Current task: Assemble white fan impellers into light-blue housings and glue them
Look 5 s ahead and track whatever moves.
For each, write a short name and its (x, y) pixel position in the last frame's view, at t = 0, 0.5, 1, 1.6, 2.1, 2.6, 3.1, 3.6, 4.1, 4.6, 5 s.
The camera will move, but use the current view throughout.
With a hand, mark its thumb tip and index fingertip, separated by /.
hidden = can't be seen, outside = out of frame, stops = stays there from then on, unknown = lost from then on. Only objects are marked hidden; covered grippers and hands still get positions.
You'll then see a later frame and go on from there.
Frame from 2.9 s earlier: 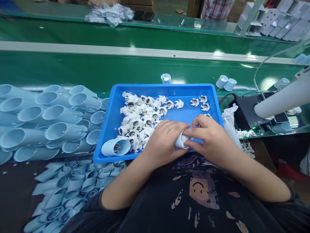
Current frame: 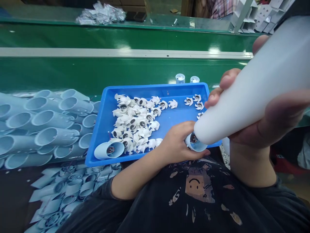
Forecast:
white glue dispenser tube: (252, 91) (247, 89) (253, 93) (253, 93) (253, 93) (253, 93) (253, 93) (253, 93) (261, 109) hidden hidden
light-blue housing: (197, 142) (194, 141) (109, 114) (127, 127) (153, 131) (164, 137) (180, 72) (178, 78) stops
light-blue housing: hidden hidden hidden hidden hidden hidden hidden (124, 131) (125, 120) (200, 141) (204, 150)
white fan impeller: (173, 104) (173, 104) (173, 104) (173, 101) (174, 122) (167, 137) (179, 74) (175, 78) stops
left hand: (210, 150)/(205, 134) (203, 151)/(204, 127) (140, 122)/(128, 103) (166, 130)/(152, 115) (174, 136)/(167, 120) (177, 134)/(176, 122) (182, 86)/(177, 66) (153, 94)/(150, 83) (138, 129)/(125, 114) (204, 150)/(207, 127) (219, 158)/(208, 147)

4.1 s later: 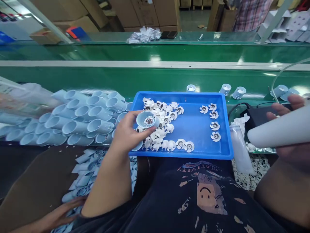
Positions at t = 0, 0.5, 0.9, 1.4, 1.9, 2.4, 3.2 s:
white glue dispenser tube: (282, 129) hidden hidden (289, 133) (274, 123) (264, 124) (264, 124)
light-blue housing: (147, 121) (211, 151) (214, 162) (214, 162) (211, 157) (133, 120) (171, 133)
left hand: (156, 130)/(148, 115) (214, 162)/(220, 139) (229, 174)/(218, 159) (228, 172)/(219, 159) (220, 175)/(221, 145) (134, 123)/(130, 109) (176, 139)/(176, 123)

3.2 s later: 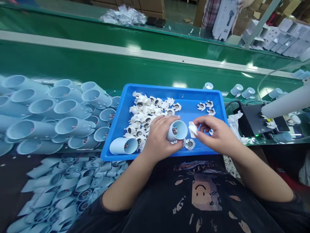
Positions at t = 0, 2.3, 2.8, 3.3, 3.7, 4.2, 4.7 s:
white glue dispenser tube: (288, 103) (263, 127) (278, 120) (307, 115) (296, 119) (282, 118) (280, 114)
light-blue housing: (177, 131) (208, 87) stops
light-blue housing: hidden (145, 122) (130, 117) (215, 153) (217, 153) (211, 147) (163, 122)
white fan impeller: (193, 129) (206, 83) stops
left hand: (181, 136)/(181, 120) (156, 102)/(155, 90) (128, 124)/(129, 112) (222, 162)/(224, 142) (228, 160)/(224, 146) (217, 159)/(217, 132) (180, 126)/(166, 112)
right hand: (194, 132)/(190, 126) (285, 106)/(267, 96) (287, 116)/(288, 104) unknown

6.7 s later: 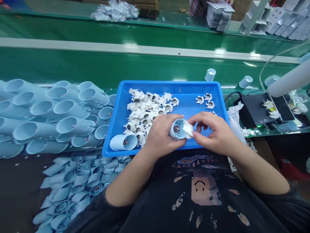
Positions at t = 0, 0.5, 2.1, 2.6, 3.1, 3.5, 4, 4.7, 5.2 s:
white glue dispenser tube: (291, 79) (291, 79) (291, 79) (292, 94) (294, 106) outside (306, 99) (280, 109) (280, 109)
light-blue housing: (178, 129) (188, 132) (196, 73) stops
light-blue housing: (124, 142) (124, 142) (124, 142) (124, 140) (173, 135) (217, 148) (218, 146) (134, 118) (153, 117)
white fan impeller: (188, 129) (190, 131) hidden (197, 70) stops
left hand: (183, 133)/(184, 119) (192, 131)/(195, 120) (172, 72)/(169, 67) (122, 143)/(129, 134) (177, 146)/(182, 124) (233, 156)/(223, 143) (230, 153)/(223, 140) (146, 117)/(135, 108) (168, 123)/(149, 107)

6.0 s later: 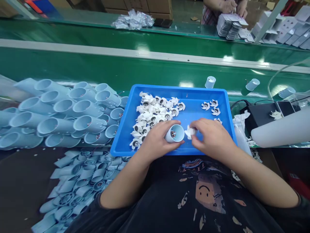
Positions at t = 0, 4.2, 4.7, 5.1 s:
light-blue housing: (175, 134) (194, 82) stops
light-blue housing: hidden (103, 153) (145, 153) (179, 152)
white fan impeller: (190, 132) (194, 82) stops
white fan impeller: hidden (193, 132) (188, 128) hidden
left hand: (184, 141)/(181, 125) (113, 147)/(120, 137) (158, 164)/(149, 139) (192, 167)/(189, 143)
right hand: (193, 135)/(190, 131) (202, 123)/(198, 119) (192, 130)/(190, 128) (186, 153)/(183, 151)

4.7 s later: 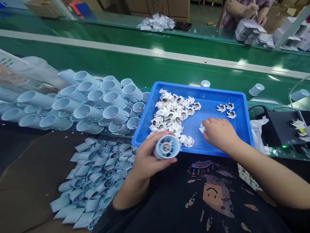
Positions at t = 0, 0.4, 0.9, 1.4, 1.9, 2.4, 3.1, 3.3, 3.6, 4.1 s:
light-blue housing: (167, 147) (198, 151) (209, 148) (214, 164) (215, 151) (210, 147) (213, 149) (214, 150) (213, 149) (212, 146)
white fan impeller: (203, 128) hidden hidden hidden (216, 151) (209, 147) (213, 148) (212, 149) (211, 147) (213, 145)
left hand: (178, 159)/(171, 134) (211, 167)/(208, 143) (220, 159)/(215, 141) (235, 183)/(221, 161) (226, 165)/(223, 141) (222, 165)/(217, 136) (220, 162)/(219, 136) (221, 161)/(220, 137) (220, 161)/(220, 136) (221, 157)/(220, 135)
right hand: (207, 131)/(205, 129) (205, 152)/(202, 150) (210, 153)/(210, 157) (220, 157)/(217, 163) (225, 163)/(217, 152) (270, 188)/(231, 160) (232, 194)/(216, 155) (235, 187)/(218, 156) (238, 191)/(218, 157) (227, 158)/(220, 147)

